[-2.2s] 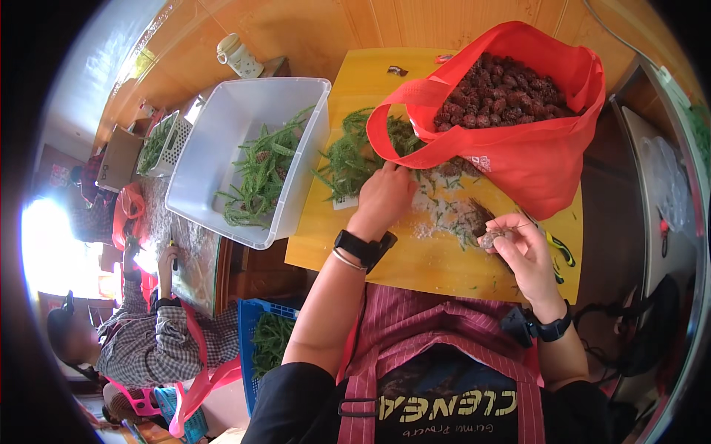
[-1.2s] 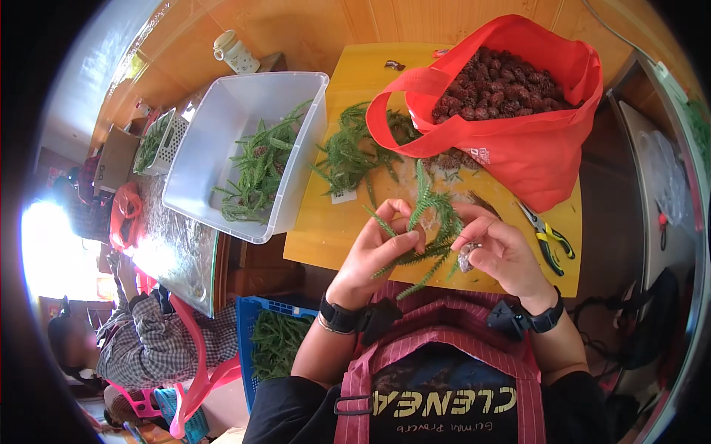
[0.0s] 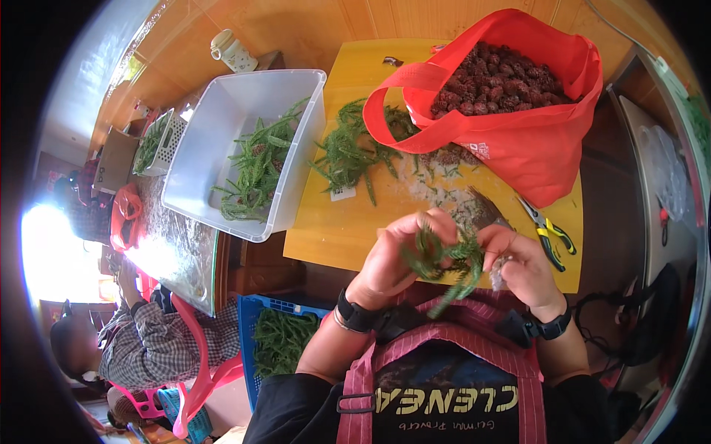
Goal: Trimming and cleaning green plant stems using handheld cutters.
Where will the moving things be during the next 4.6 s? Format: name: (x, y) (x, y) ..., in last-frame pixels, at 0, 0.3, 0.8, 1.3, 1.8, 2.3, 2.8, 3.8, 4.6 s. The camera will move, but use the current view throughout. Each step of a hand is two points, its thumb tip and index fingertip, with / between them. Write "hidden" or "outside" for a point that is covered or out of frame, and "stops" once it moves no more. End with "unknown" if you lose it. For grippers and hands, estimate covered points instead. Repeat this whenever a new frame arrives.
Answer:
green conifer sprig: (450, 264) (463, 280) (449, 296) (465, 253) (474, 259) (474, 263) (480, 263) (486, 281) (478, 296)
small frosted pine cone with wire: (499, 273) (509, 258) (509, 265) (495, 263) (480, 260) (480, 260) (480, 260) hidden hidden
yellow and black pliers: (544, 229) (544, 229) (544, 229) (544, 229) (544, 229) (544, 229) (544, 226) (543, 239) (516, 264)
left hand: (379, 226)/(447, 243) (453, 256)/(480, 229) (462, 278)/(468, 262) (444, 248)/(449, 223) (456, 248)/(456, 231) (461, 244)/(467, 231) (462, 245)/(466, 231) (473, 254)/(480, 239) (471, 267)/(479, 251)
right hand: (501, 265)/(487, 268) (510, 246)/(489, 258) (507, 248)/(490, 259) (508, 239)/(511, 229) (495, 253)/(500, 233) (495, 254)/(490, 251) (540, 240)/(540, 222) (545, 266)/(552, 254) (534, 284)/(542, 268)

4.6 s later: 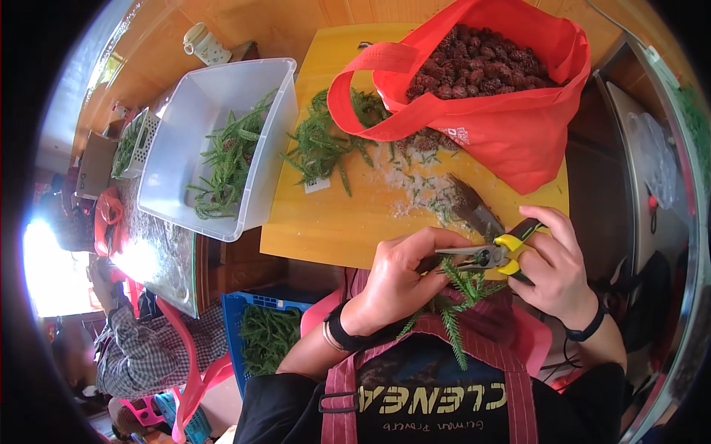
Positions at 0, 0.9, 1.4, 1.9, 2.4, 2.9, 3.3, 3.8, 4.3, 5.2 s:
green conifer sprig: (459, 291) (459, 288) (447, 283) (448, 285) (446, 291) (444, 293) (444, 292) (440, 285) (440, 287) (394, 231)
yellow and black pliers: (499, 255) (487, 242) (512, 217) (490, 240) (486, 253) (484, 254) (483, 252) (489, 230) (522, 206) (522, 214)
left hand: (451, 261)/(458, 244) (438, 254)/(447, 236) (428, 248)/(436, 230) (434, 247)/(442, 230) (431, 256)/(448, 241) (431, 258)/(447, 242) (442, 257)/(445, 242) (434, 247)/(438, 235) (425, 245)/(427, 234) (324, 422)/(375, 397)
right hand: (519, 276)/(527, 260) (507, 266)/(513, 249) (510, 242)/(518, 232) (507, 263)/(511, 247) (500, 277)/(509, 258) (498, 278)/(507, 260) (498, 276)/(507, 257) (497, 258)/(506, 240) (524, 228)/(540, 225) (445, 315)/(429, 305)

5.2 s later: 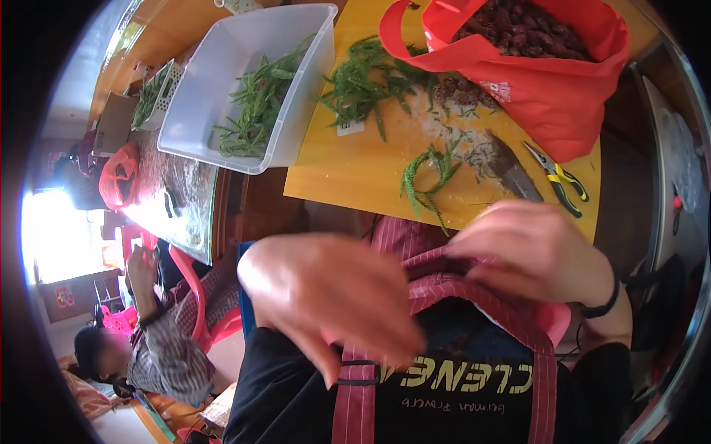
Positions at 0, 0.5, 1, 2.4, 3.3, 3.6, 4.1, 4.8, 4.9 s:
green conifer sprig: (428, 178) (428, 178) (428, 178) (460, 175) (470, 159) (477, 175) (473, 182) (474, 189) (475, 189)
small frosted pine cone with wire: (502, 212) (502, 212) (502, 212) (532, 202) (510, 194) (520, 201) (521, 199) (510, 206) (511, 207)
left hand: (339, 376)/(404, 348) (349, 393)/(402, 397) (348, 375)/(400, 380) (432, 168)/(433, 159) (476, 170)/(463, 129) (482, 183)/(477, 145) (470, 176)/(464, 147) (464, 154)/(472, 145) (462, 154)/(470, 147)
right hand: (483, 265)/(469, 250) (392, 337)/(377, 322) (398, 318)/(388, 307) (528, 203)/(528, 181) (498, 219)/(505, 185) (509, 228)/(513, 191) (507, 227)/(514, 192) (491, 226)/(507, 197) (492, 227)/(507, 198)

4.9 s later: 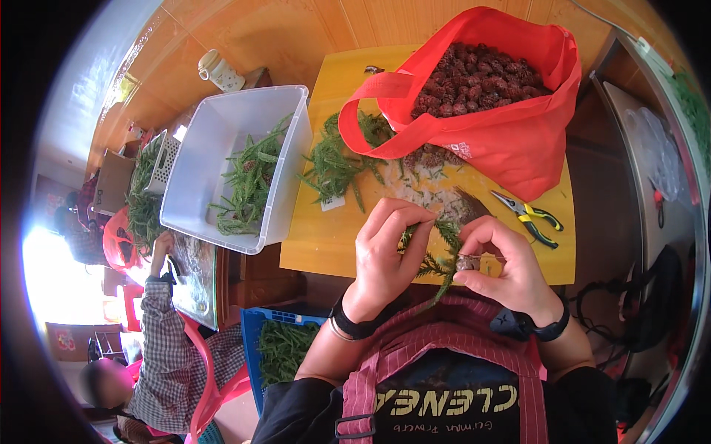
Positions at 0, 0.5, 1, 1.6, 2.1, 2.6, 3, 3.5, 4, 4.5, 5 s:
green conifer sprig: (439, 251) (431, 267) (435, 268) (442, 271) (445, 264) (456, 260) (460, 261) (460, 258) (453, 265) (450, 266) (447, 251)
small frosted pine cone with wire: (468, 264) (493, 243) (485, 251) (494, 251) (494, 251) (495, 245) (496, 247) (498, 251) (501, 255) (501, 254) (485, 264)
left hand: (424, 223)/(428, 217) (425, 235)/(422, 233) (429, 251)/(427, 244) (434, 264)/(423, 252) (454, 289)/(442, 236) (446, 264)/(436, 237) (453, 256)/(438, 247) (455, 251)/(441, 247) (459, 259)/(450, 241) (446, 241)/(445, 232) (433, 237)/(426, 233)
right hand: (458, 282)/(468, 255) (478, 251)/(483, 236) (457, 257)/(459, 246) (463, 261)/(465, 243) (469, 255)/(473, 242) (475, 245)/(477, 233) (475, 241)/(479, 237) (474, 251)/(479, 246) (473, 260)/(479, 248) (495, 266)/(479, 233) (471, 274)/(480, 249)

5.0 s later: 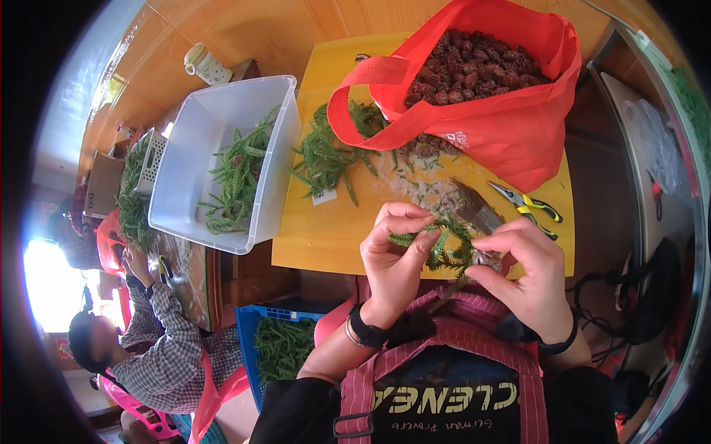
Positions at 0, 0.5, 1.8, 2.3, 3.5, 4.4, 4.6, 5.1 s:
green conifer sprig: (447, 246) (450, 254) (447, 248) (449, 252) (458, 291) (460, 280) stops
small frosted pine cone with wire: (488, 261) (473, 256) hidden hidden hidden hidden hidden hidden
left hand: (431, 231)/(424, 227) (451, 251)/(446, 244) (449, 248)/(442, 241) (446, 252)/(441, 244) (467, 282)/(459, 276) (454, 258)/(457, 257) (462, 259)/(455, 255) (467, 268)/(461, 260)
right hand: (472, 271)/(482, 244) (467, 262)/(476, 239) (459, 255)/(470, 242) (459, 259)/(470, 241) (478, 287)/(477, 267) (475, 259)/(487, 255) (478, 259)/(488, 256) (488, 267)/(477, 250)

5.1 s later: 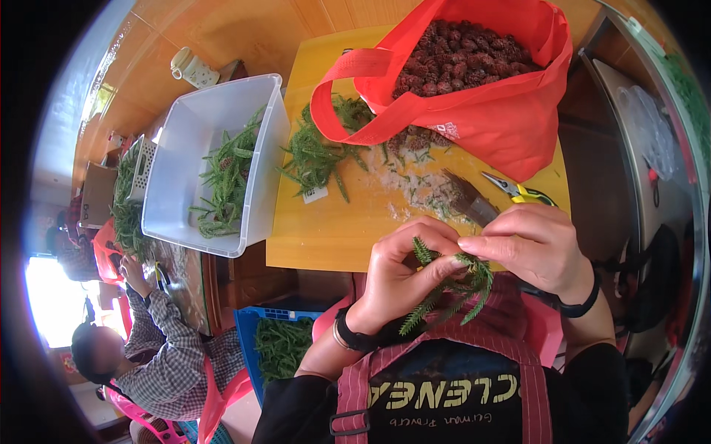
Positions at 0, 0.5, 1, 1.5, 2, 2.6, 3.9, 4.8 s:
green conifer sprig: (458, 280) (454, 278) (437, 272) (423, 266) (428, 271) (431, 272) (417, 277) (421, 271)
small frosted pine cone with wire: hidden hidden (436, 258) (422, 253) (430, 257) (431, 256) (424, 268) (430, 259)
yellow and black pliers: (520, 194) (520, 194) (518, 196) (548, 224) (512, 236) (509, 233) (501, 247) (512, 193)
left hand: (462, 263)/(455, 254) (457, 256)/(447, 248) (426, 236)/(427, 231) (412, 227)/(415, 221) (421, 234)/(420, 227) (429, 238)/(423, 231) (423, 240)/(424, 235) (431, 231)/(432, 233)
right hand: (484, 261)/(471, 244) (499, 239)/(500, 211) (526, 213)/(527, 191) (556, 238)/(540, 231) (527, 261)/(531, 241) (529, 254)/(534, 238) (516, 269)/(525, 250) (526, 222)/(531, 203)

